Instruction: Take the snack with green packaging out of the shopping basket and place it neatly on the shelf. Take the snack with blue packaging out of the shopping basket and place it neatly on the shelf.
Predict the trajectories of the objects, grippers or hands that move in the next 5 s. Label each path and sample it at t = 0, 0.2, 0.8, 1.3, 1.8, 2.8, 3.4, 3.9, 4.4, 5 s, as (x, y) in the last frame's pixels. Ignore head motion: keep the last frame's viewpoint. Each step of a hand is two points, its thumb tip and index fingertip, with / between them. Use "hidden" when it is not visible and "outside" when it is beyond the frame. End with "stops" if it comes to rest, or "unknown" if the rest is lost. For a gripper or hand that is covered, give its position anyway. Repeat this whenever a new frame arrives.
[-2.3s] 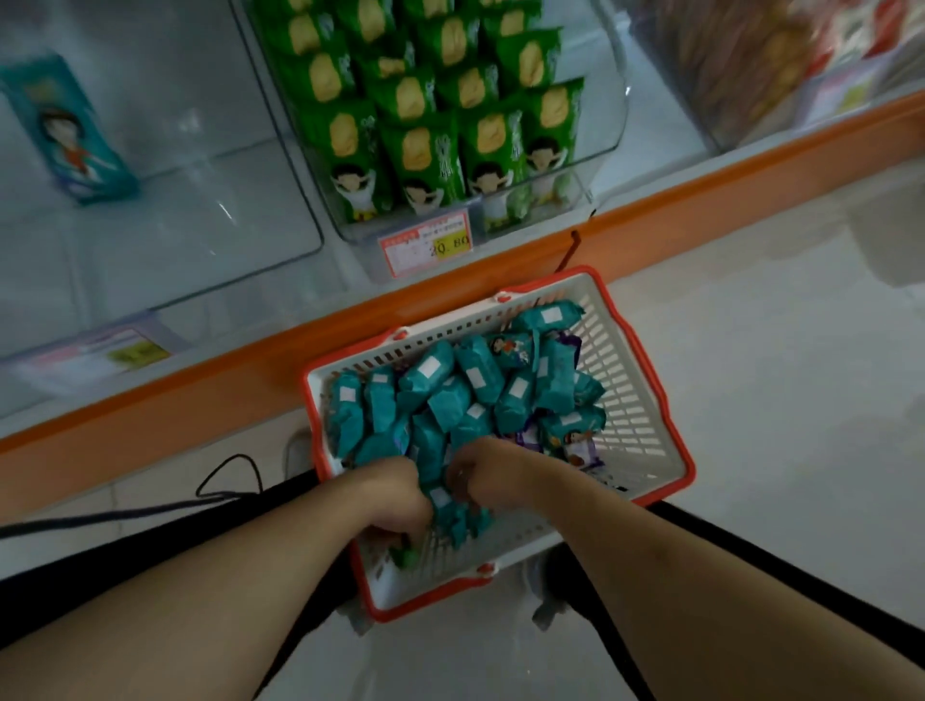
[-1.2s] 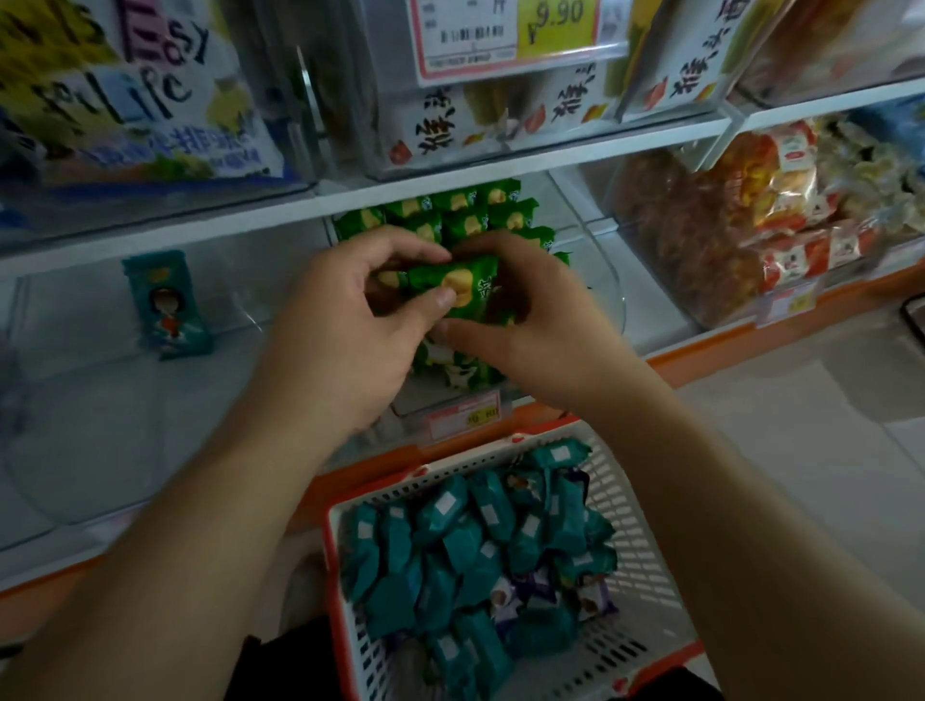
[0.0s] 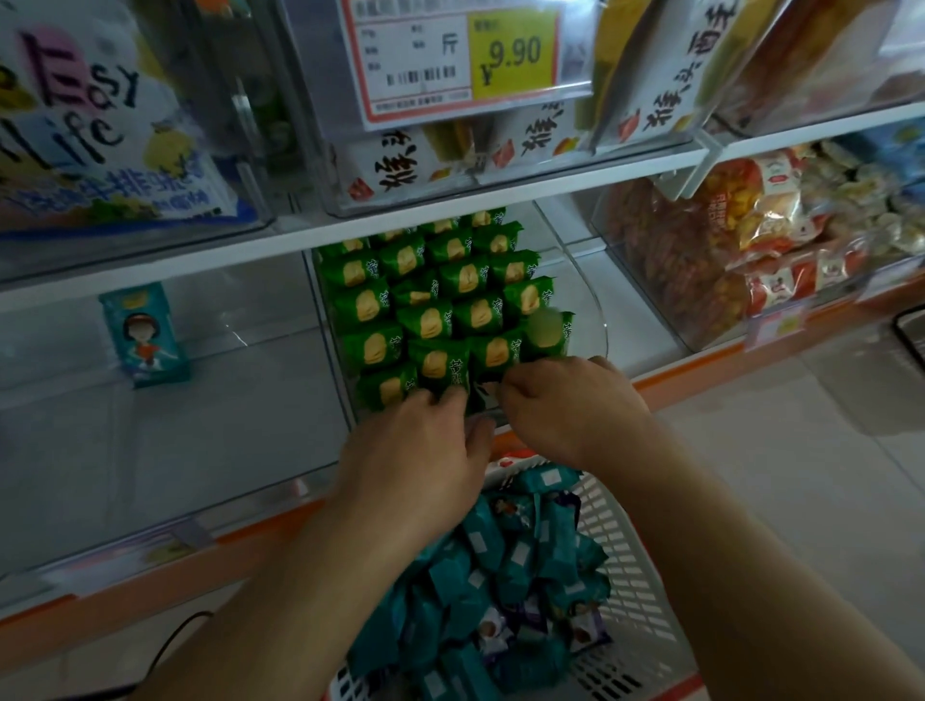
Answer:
white shopping basket with red rim: (513, 600) (513, 600) (513, 600) (490, 627) (353, 698) outside stops
teal snack packet: hidden hidden hidden hidden hidden hidden hidden hidden (311, 597) (118, 652)
left hand: (491, 410)/(464, 426) (495, 417)/(472, 412) (484, 599)/(479, 603) (380, 666)/(412, 630) outside (238, 688)/(211, 684) outside (296, 654)/(261, 622) (330, 601)/(301, 604) outside
right hand: (505, 381)/(519, 409) (508, 384)/(523, 416) (551, 565)/(547, 564) (614, 565)/(627, 529) (517, 634)/(518, 596) (287, 594)/(340, 588) (257, 639)/(311, 616) (299, 618)/(324, 611) (332, 598)/(353, 604) outside/(203, 612)

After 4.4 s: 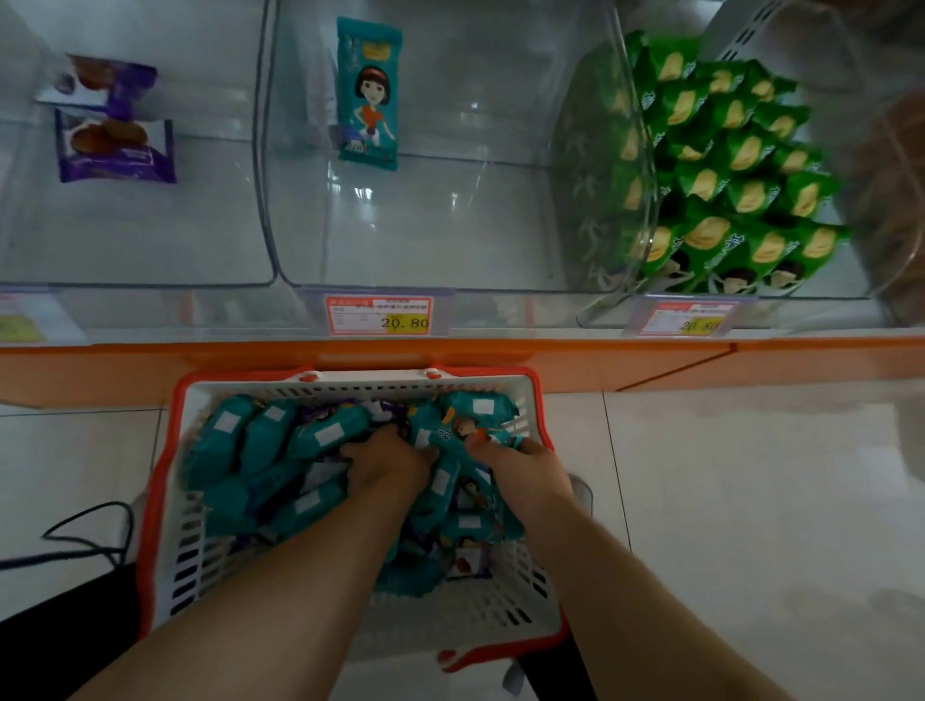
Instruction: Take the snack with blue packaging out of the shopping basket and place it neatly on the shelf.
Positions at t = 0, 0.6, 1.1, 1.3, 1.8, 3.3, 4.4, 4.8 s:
teal snack packet: (369, 94) (369, 94) (369, 94) (369, 94) (369, 94) (361, 19) (362, 12) (362, 22)
teal snack packet: (451, 429) (486, 460) outside (484, 6) (456, 9) (491, 42) (441, 29) outside
teal snack packet: hidden hidden (379, 135) (373, 146) (364, 161) (413, 238) (413, 238) (426, 261)
teal snack packet: hidden (440, 461) (444, 136) (440, 163) (451, 177) (451, 177) (451, 177) (454, 189)
teal snack packet: hidden (586, 492) (551, 164) (515, 185) (531, 202) stops
left hand: (437, 443)/(401, 438) (452, 477)/(423, 460) (473, 158)/(441, 149) (465, 203)/(447, 184) (419, 242)/(409, 179) (437, 92)/(427, 15) (410, 131)/(395, 83) (411, 213)/(399, 194)
right hand: (473, 436)/(490, 449) (523, 398)/(510, 377) (536, 73)/(511, 72) (488, 49)/(475, 115) (460, 66)/(480, 98) (483, 99)/(483, 76) (437, 96)/(464, 46) (433, 158)/(452, 165)

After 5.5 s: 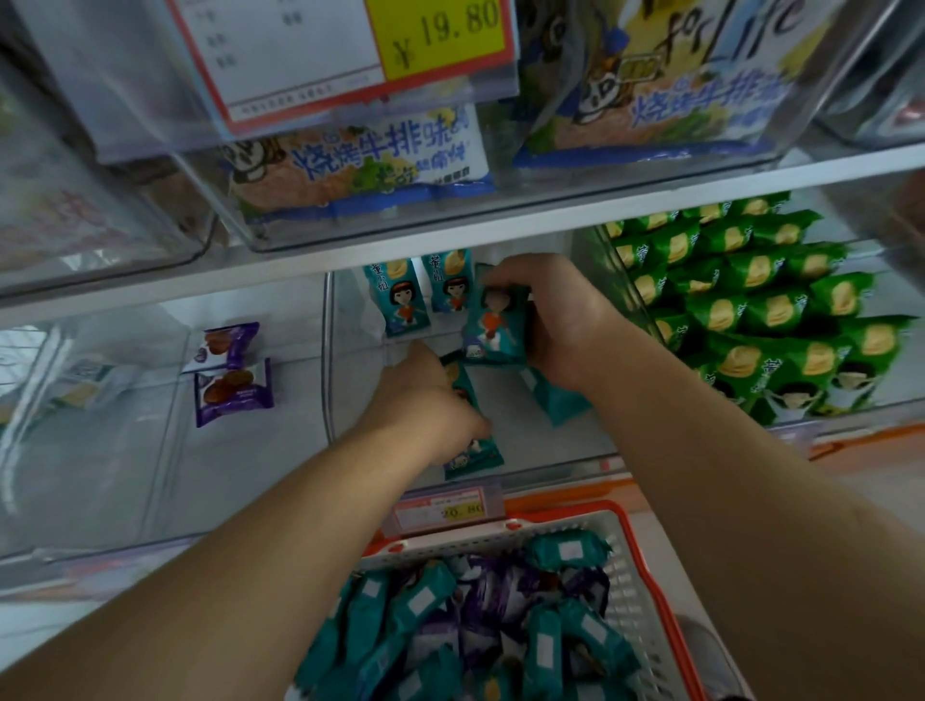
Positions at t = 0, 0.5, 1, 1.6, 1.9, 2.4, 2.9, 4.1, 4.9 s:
teal snack packet: (468, 426) (462, 323) (468, 308) (489, 262) (482, 263) (492, 276) stops
teal snack packet: (496, 318) (493, 263) (515, 255) (537, 265) stops
teal snack packet: (555, 393) (555, 393) (555, 393) (555, 393) (555, 393) (529, 428) (447, 342) (397, 307) (407, 319)
left hand: (500, 426)/(445, 373) (470, 323)/(450, 277) (486, 307)/(459, 259) (494, 276)/(467, 234) (476, 295)/(469, 239) (454, 374)/(445, 332) (448, 337)/(439, 319) (417, 354)/(432, 319) outside
right hand: (486, 291)/(471, 301) (509, 287)/(510, 235) (504, 313)/(507, 229) (487, 303)/(524, 273) (486, 315)/(486, 272) (511, 381)/(524, 326) (440, 326)/(437, 317) (443, 333)/(424, 316) outside

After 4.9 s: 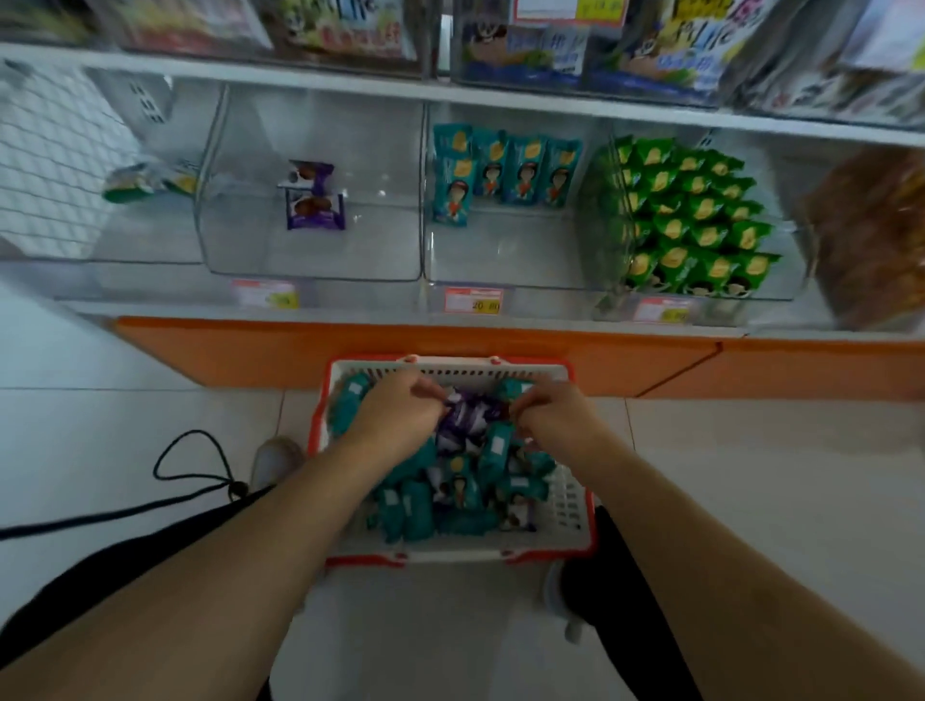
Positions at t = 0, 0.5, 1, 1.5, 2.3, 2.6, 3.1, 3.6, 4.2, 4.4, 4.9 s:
teal snack packet: hidden hidden hidden hidden (480, 350) (506, 195) (481, 190) (472, 217) (501, 205) (504, 198) (504, 187)
teal snack packet: hidden (461, 460) (459, 461) (459, 469) (561, 342) (654, 195) (576, 178) (569, 190) (546, 183) (544, 187) (546, 173)
teal snack packet: hidden hidden hidden hidden (535, 423) (599, 252) (534, 231) (528, 224) stops
teal snack packet: hidden hidden hidden hidden (475, 399) (537, 245) (520, 218) (505, 241) hidden hidden hidden
left hand: (441, 401)/(453, 396) (408, 491)/(410, 428) (394, 482)/(400, 437) (404, 466)/(406, 432) (513, 377)/(486, 365) (553, 209)/(538, 210) (528, 241)/(502, 201) (514, 252)/(505, 239) (498, 209)/(503, 200) (516, 206)/(508, 196) (516, 204)/(500, 171)
right hand: (526, 420)/(512, 420) (445, 479)/(473, 437) (452, 470)/(468, 454) (454, 474)/(469, 453) (524, 404)/(542, 383) (593, 263)/(615, 245) (536, 237)/(539, 215) (543, 223)/(534, 209) (550, 195)/(532, 194) (544, 177)/(536, 183) (543, 179)/(552, 164)

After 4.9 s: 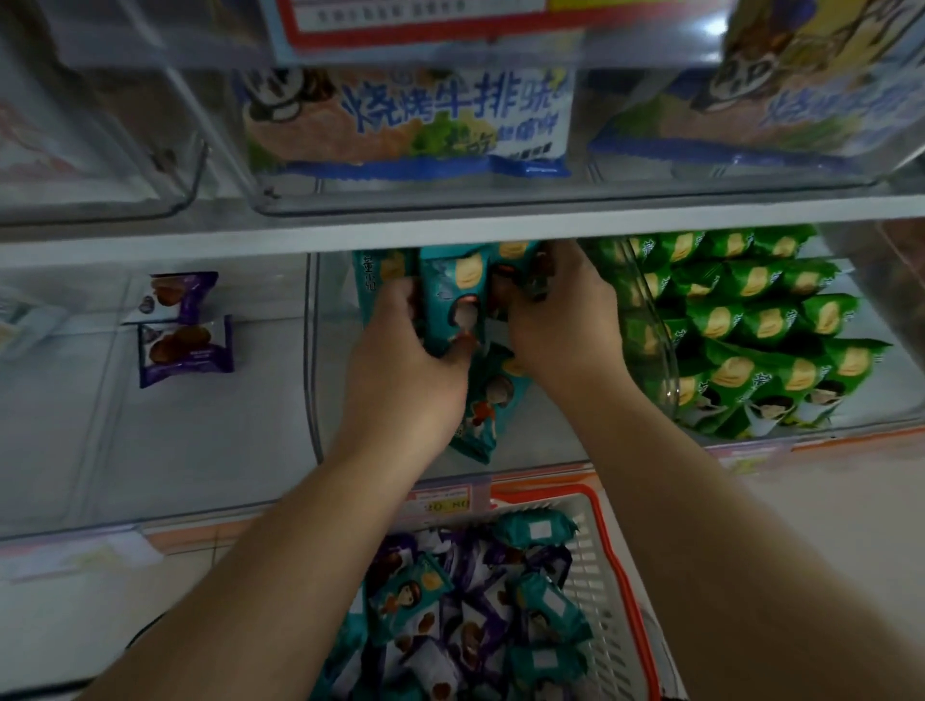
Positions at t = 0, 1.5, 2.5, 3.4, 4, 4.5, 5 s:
teal snack packet: (452, 296) (468, 281) (457, 275) (439, 267) (442, 275) stops
teal snack packet: (515, 270) (529, 280) (518, 273) (495, 278) stops
teal snack packet: (488, 406) (488, 406) (488, 406) (488, 406) (501, 401) (524, 308) (538, 281)
teal snack packet: hidden hidden hidden hidden (453, 352) (460, 340) (461, 333)
left hand: (473, 328)/(441, 280) (484, 338)/(492, 264) (521, 337)/(497, 259) (480, 342)/(470, 259) (470, 397)/(425, 337) (498, 356)/(471, 320) (483, 347)/(459, 307)
right hand: (511, 277)/(521, 251) (503, 300)/(508, 276) (512, 328)/(531, 273) (515, 335)/(526, 303) (484, 380)/(520, 334) (501, 315)/(547, 237) (511, 354)/(545, 243)

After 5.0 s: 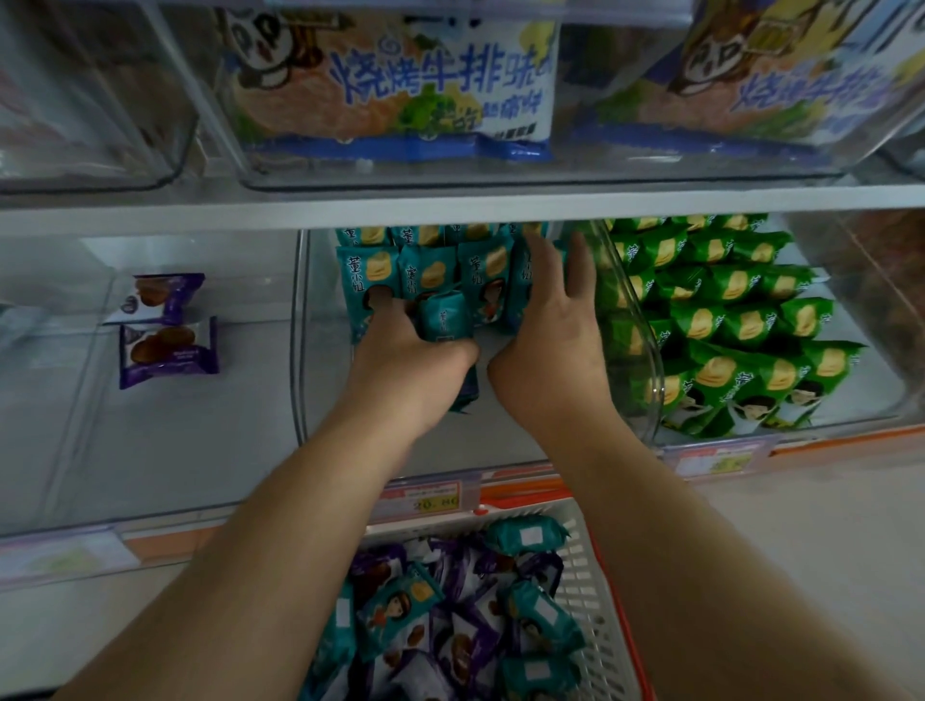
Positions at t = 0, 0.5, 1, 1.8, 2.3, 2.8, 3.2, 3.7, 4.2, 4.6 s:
teal snack packet: (449, 335) (446, 330) (410, 314) (372, 309) stops
teal snack packet: hidden hidden hidden hidden (302, 688) (324, 635) (332, 615) (330, 600) (319, 596) (323, 595)
left hand: (472, 345)/(448, 306) (458, 335)/(459, 302) (424, 349)/(419, 317) (418, 332)/(392, 321) (413, 371)/(423, 350) (359, 699)/(348, 685) (326, 656)/(319, 591) (330, 634)/(319, 595) (316, 666)/(304, 616) (326, 656)/(313, 617)
right hand: (499, 354)/(533, 244) (499, 330)/(485, 329) (422, 347)/(421, 333) (400, 390)/(393, 327) (464, 387)/(435, 347) (463, 690)/(446, 654) (330, 649)/(360, 591) (359, 652)/(342, 613) (336, 646)/(327, 641) (351, 640)/(341, 623)

